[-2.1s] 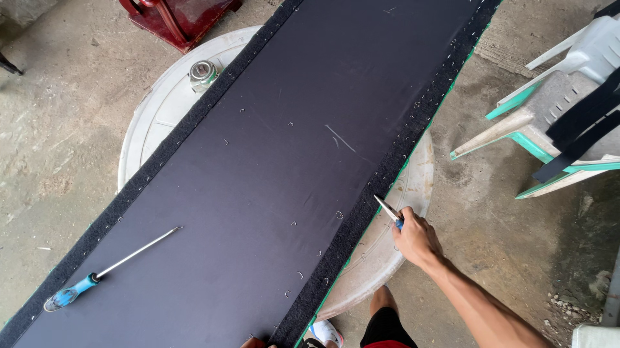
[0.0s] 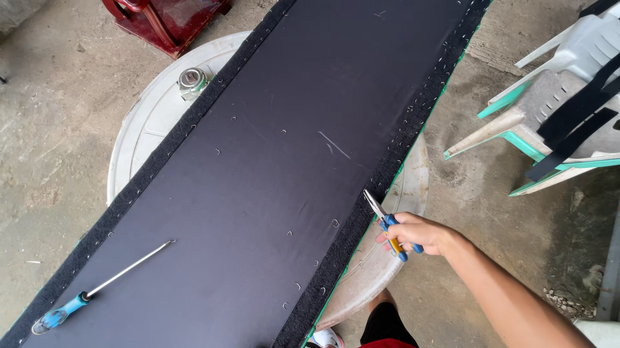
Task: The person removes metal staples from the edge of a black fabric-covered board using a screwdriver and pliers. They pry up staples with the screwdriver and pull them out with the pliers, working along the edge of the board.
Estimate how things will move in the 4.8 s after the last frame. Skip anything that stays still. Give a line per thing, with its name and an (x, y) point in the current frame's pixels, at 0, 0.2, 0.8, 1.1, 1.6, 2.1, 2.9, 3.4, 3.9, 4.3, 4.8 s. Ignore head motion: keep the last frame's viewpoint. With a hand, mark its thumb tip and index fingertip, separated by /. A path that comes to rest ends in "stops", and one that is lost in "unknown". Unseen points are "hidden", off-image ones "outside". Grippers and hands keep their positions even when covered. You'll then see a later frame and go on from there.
blue and yellow needle-nose pliers: (388, 222) (389, 219) (394, 224) (399, 222) (408, 221) (406, 221) (404, 227) (405, 226) (399, 223) (398, 223) (403, 196)
right hand: (388, 235)/(380, 227) (392, 225)/(380, 227) (386, 232)/(385, 229) (398, 232)/(387, 227) (413, 233)/(397, 227) (411, 232)/(395, 234) (411, 237)/(393, 235) (409, 238)/(393, 231) (395, 230)/(385, 233) (396, 218)/(384, 231) (404, 206)/(404, 200)

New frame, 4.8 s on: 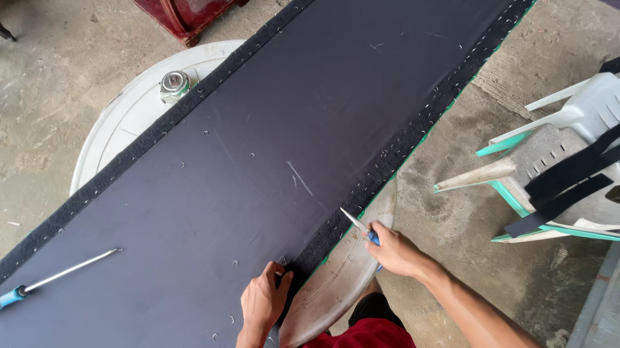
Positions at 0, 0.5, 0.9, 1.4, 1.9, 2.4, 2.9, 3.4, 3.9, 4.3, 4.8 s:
blue and yellow needle-nose pliers: (371, 235) (369, 262) (357, 256) (357, 259) (348, 245) (373, 261) (375, 273) (363, 260) (362, 252) (364, 262) (360, 267)
left hand: (290, 274)/(281, 275) (291, 274)/(281, 276) (290, 274)/(280, 276) (291, 273)/(281, 276) (292, 272)/(281, 274) (334, 260)/(323, 242) (338, 237)/(333, 233) (336, 237)/(333, 236) (337, 238)/(331, 238) (338, 247)/(333, 241) (338, 239)/(334, 239)
right hand: (370, 246)/(372, 239) (367, 276)/(369, 274) (353, 263)/(344, 265) (351, 267)/(347, 257) (340, 253)/(349, 254) (362, 269)/(358, 258) (364, 278)/(361, 268) (361, 268)/(346, 257) (352, 256)/(359, 251) (353, 269)/(349, 262) (350, 277)/(347, 266)

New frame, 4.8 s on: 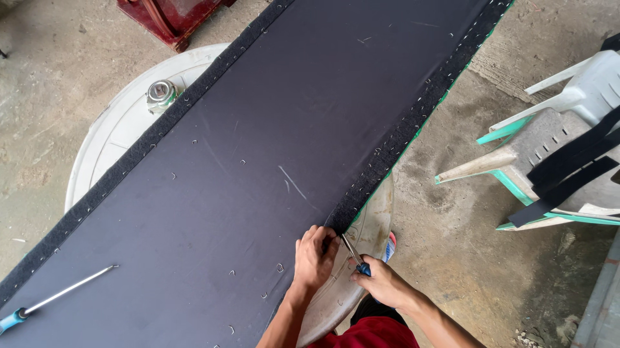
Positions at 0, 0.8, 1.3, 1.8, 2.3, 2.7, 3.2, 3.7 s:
blue and yellow needle-nose pliers: (362, 267) (365, 259) (362, 262) (362, 268) (373, 252) (372, 261) (430, 273) (368, 243)
left hand: (337, 240)/(333, 240) (337, 232)/(337, 232) (336, 235)/(335, 230) (337, 238)/(336, 232) (338, 243)/(335, 232) (334, 242)/(334, 237) (345, 247)/(339, 224) (343, 239)/(346, 215)
right hand: (353, 278)/(349, 266) (361, 267)/(360, 262) (355, 272)/(353, 263) (354, 276)/(352, 265) (384, 261)/(374, 241) (379, 269)/(371, 257) (419, 279)/(411, 267) (372, 255)/(356, 241)

